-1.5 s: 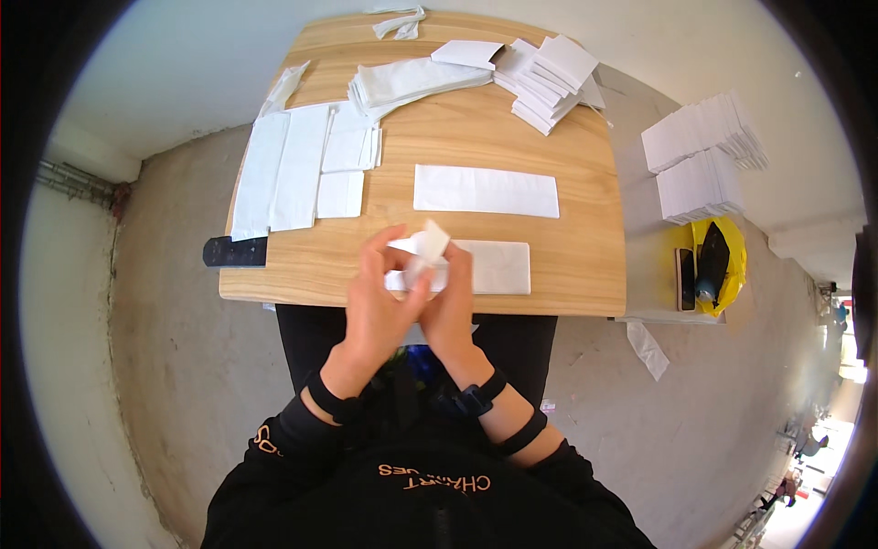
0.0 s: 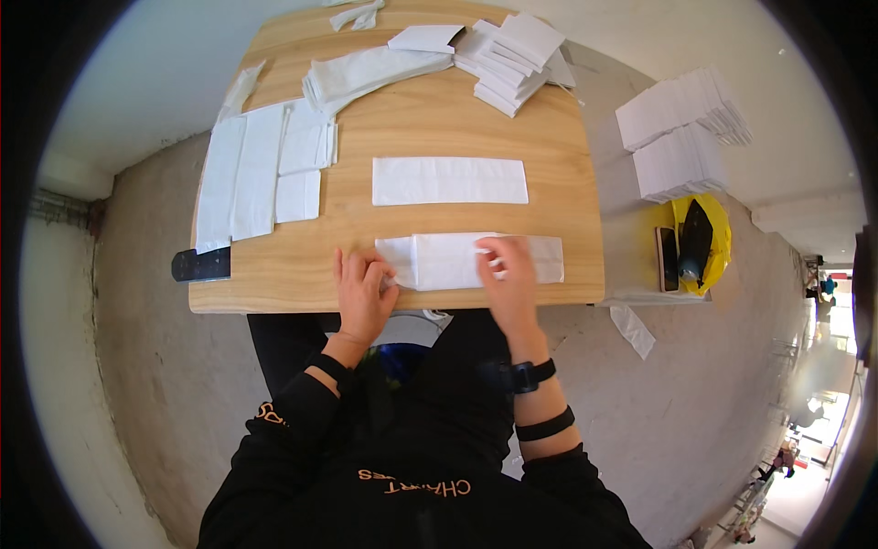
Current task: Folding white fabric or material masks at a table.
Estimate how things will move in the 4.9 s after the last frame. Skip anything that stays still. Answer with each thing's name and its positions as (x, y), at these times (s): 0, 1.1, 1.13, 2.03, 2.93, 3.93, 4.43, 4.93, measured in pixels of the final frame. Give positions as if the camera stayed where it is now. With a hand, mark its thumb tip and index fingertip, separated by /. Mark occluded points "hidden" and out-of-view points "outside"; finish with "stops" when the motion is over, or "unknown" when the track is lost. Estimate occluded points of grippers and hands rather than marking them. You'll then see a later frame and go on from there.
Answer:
white fabric strip: (464, 261) (465, 264) (460, 263) (476, 255) (532, 258) stops
white fabric strip: (450, 180) (450, 180) (450, 180) (450, 180) (450, 180) (442, 184) (422, 197) (396, 212)
left hand: (389, 284)/(389, 274) (437, 276)/(426, 265) (441, 278)/(431, 267) (447, 315)/(433, 250) (397, 223)/(395, 195) (373, 209)/(371, 205) (352, 235)/(351, 229) (332, 247)/(330, 243)
right hand: (481, 258)/(481, 243) (462, 247)/(467, 240) (466, 246)/(467, 242) (481, 261)/(499, 244) (526, 219)/(528, 202) (512, 199)/(521, 192) (497, 200)/(504, 196) (456, 200)/(491, 201)

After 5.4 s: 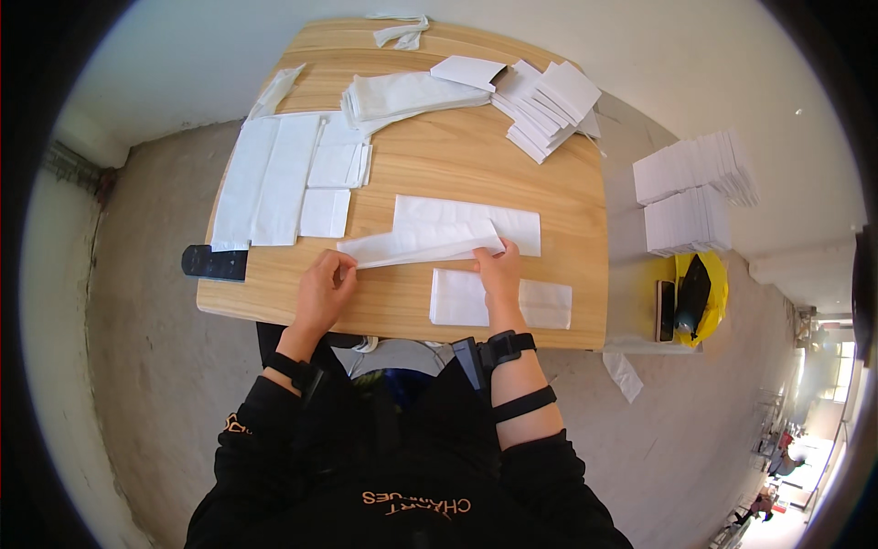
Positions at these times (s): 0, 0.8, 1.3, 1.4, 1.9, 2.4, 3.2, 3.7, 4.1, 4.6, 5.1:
white fabric strip: (475, 299) (475, 299) (475, 299) (475, 299) (475, 299) (475, 299) (475, 299) (475, 299) (539, 302) (484, 290) (467, 293)
white fabric strip: (418, 244) (426, 276) (425, 292) (425, 292) (432, 291) (427, 290) (403, 292) (396, 289) stops
left hand: (351, 270)/(350, 266) (411, 268)/(410, 257) (353, 284)/(354, 268) (356, 282)/(356, 265) (368, 280)/(368, 262) (359, 279)/(360, 264) (457, 354)/(460, 289) (447, 352)/(451, 287) (447, 351)/(452, 288) (452, 324)/(447, 276) (451, 317)/(446, 291)
right hand: (471, 247)/(493, 239) (473, 283)/(478, 282) (497, 309)/(510, 300) (497, 312)/(514, 301) (506, 313)/(526, 297) (467, 310)/(477, 284) (464, 309)/(477, 283) (547, 316)/(579, 308) (553, 311)/(561, 311) (472, 307)/(485, 300) (471, 317)/(482, 298)

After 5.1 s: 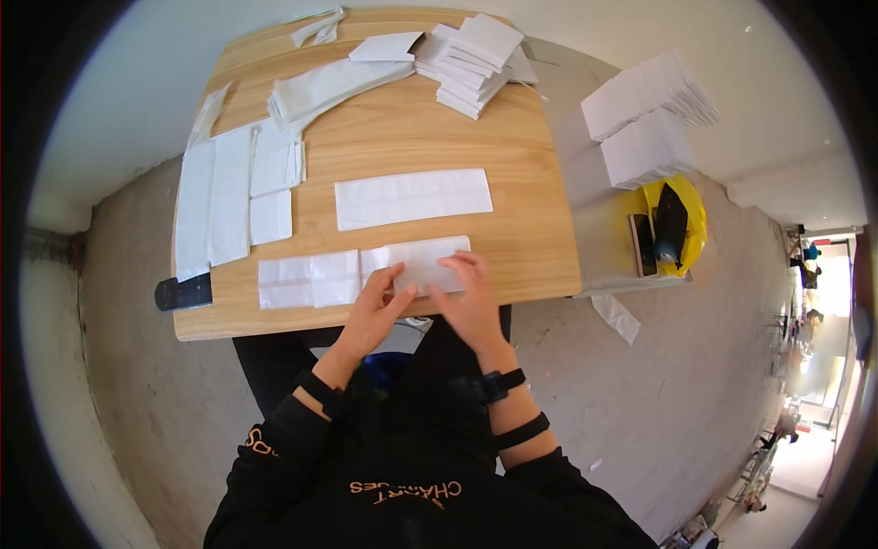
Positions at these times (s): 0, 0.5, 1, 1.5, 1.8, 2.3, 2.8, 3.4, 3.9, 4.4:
white fabric strip: (354, 276) (354, 276) (354, 276) (354, 276) (354, 276) (344, 274) (381, 258) (452, 260) (444, 266) (445, 264)
left hand: (413, 291)/(405, 266) (409, 293)/(397, 266) (435, 322)/(417, 262) (436, 324)/(420, 263) (337, 291)/(315, 266) (283, 289)/(274, 283) (409, 311)/(389, 265) (370, 297)/(370, 289) stops
right hand: (434, 287)/(440, 265) (468, 272)/(468, 250) (468, 273)/(467, 252) (439, 275)/(430, 255) (441, 273)/(433, 251) (418, 273)/(417, 252) (427, 256)/(425, 244) (539, 249)/(539, 239) (536, 259)/(550, 245) (414, 274)/(408, 256)

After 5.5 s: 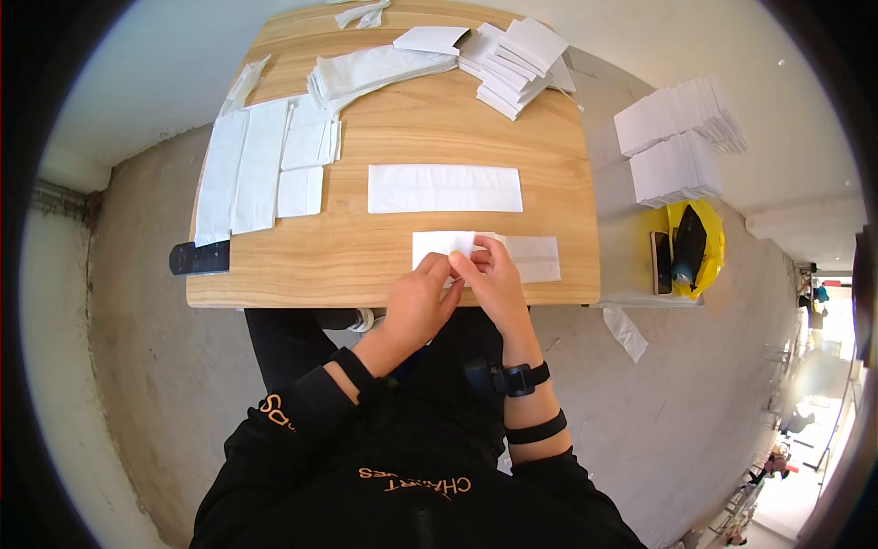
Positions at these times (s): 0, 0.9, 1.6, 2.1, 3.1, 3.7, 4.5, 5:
left hand: (457, 284)/(453, 272) (446, 305)/(438, 246) (445, 304)/(431, 243) (386, 216)/(387, 207) (393, 213)/(393, 207) (402, 207)/(399, 208) (401, 197)/(398, 202) (379, 193)/(379, 191)
right hand: (464, 247)/(467, 242) (472, 256)/(495, 235) (497, 265)/(500, 243) (518, 208)/(517, 205) (491, 217)/(491, 198) (495, 217)/(490, 198) (486, 213)/(491, 199) (490, 192)/(502, 182)

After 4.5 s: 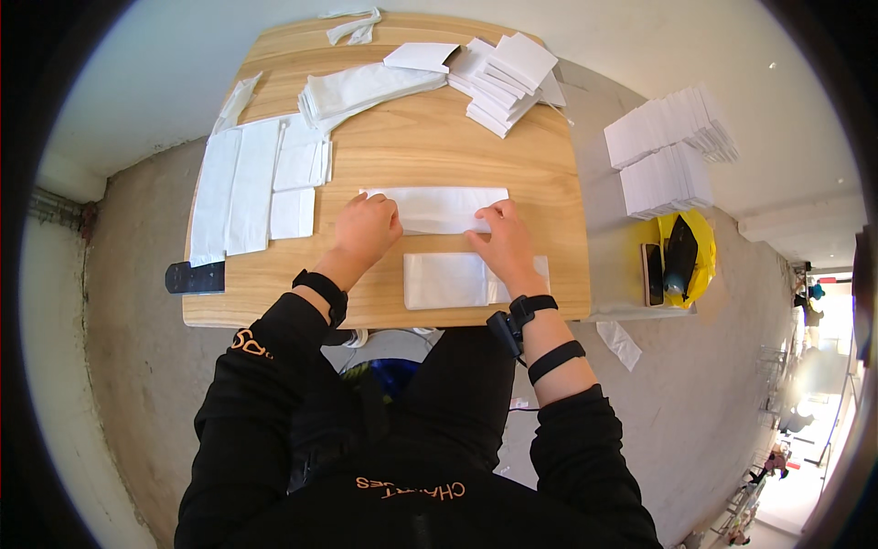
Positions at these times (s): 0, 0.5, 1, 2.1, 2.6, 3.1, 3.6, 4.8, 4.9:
white fabric strip: (435, 210) (422, 211) (389, 227) (373, 276) (378, 277) (389, 278) (401, 277) (390, 288) (398, 282)
left hand: (392, 217)/(390, 223) (370, 215)/(370, 214) (332, 235)/(331, 232) (363, 286)/(368, 245) (353, 292)/(358, 249) (383, 284)/(394, 249) (368, 290)/(376, 273) (399, 286)/(401, 273) (359, 271)/(357, 262)
right hand: (476, 232)/(481, 218) (480, 211)/(492, 200) (442, 229)/(465, 201) (423, 263)/(429, 255) (440, 271)/(445, 261) (447, 272)/(451, 260) (429, 286)/(462, 255) (439, 287)/(444, 281) (448, 284)/(453, 279)

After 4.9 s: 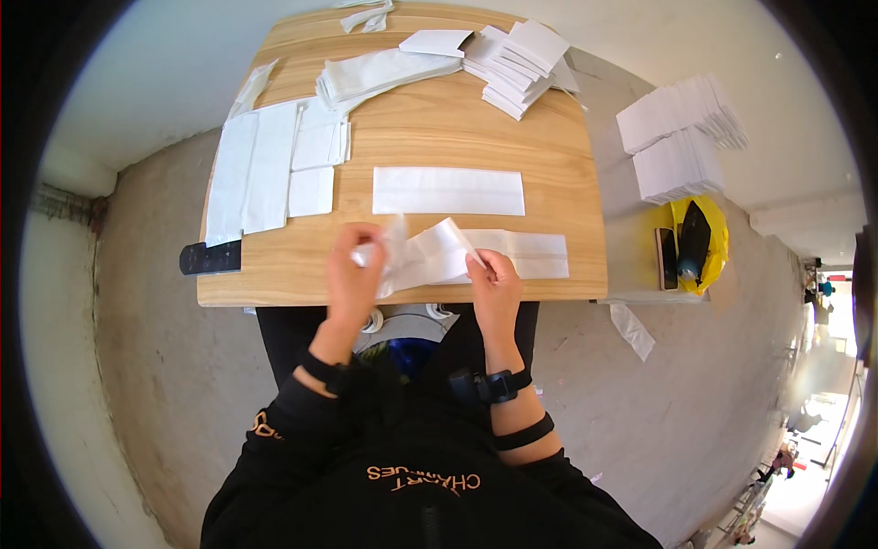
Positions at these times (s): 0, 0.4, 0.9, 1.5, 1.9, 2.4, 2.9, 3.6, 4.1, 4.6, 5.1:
white fabric strip: (536, 254) (536, 254) (536, 254) (536, 254) (536, 254) (536, 254) (536, 254) (547, 239) (497, 234) (478, 240) (476, 240)
white fabric strip: (416, 257) (368, 271) (378, 270) (375, 259) stops
left hand: (376, 246)/(375, 238) (227, 281)/(224, 275) (392, 314)/(367, 258) (383, 308)/(364, 243) unknown
right hand: (465, 260)/(470, 255) (482, 267)/(490, 261) (498, 268)/(506, 263) (502, 272)/(514, 261) (503, 267)/(513, 248) (490, 270)/(496, 252) (507, 269)/(521, 248) (543, 254)/(550, 250) (458, 270)/(464, 261) (505, 265)/(511, 248) (495, 266)/(499, 244)

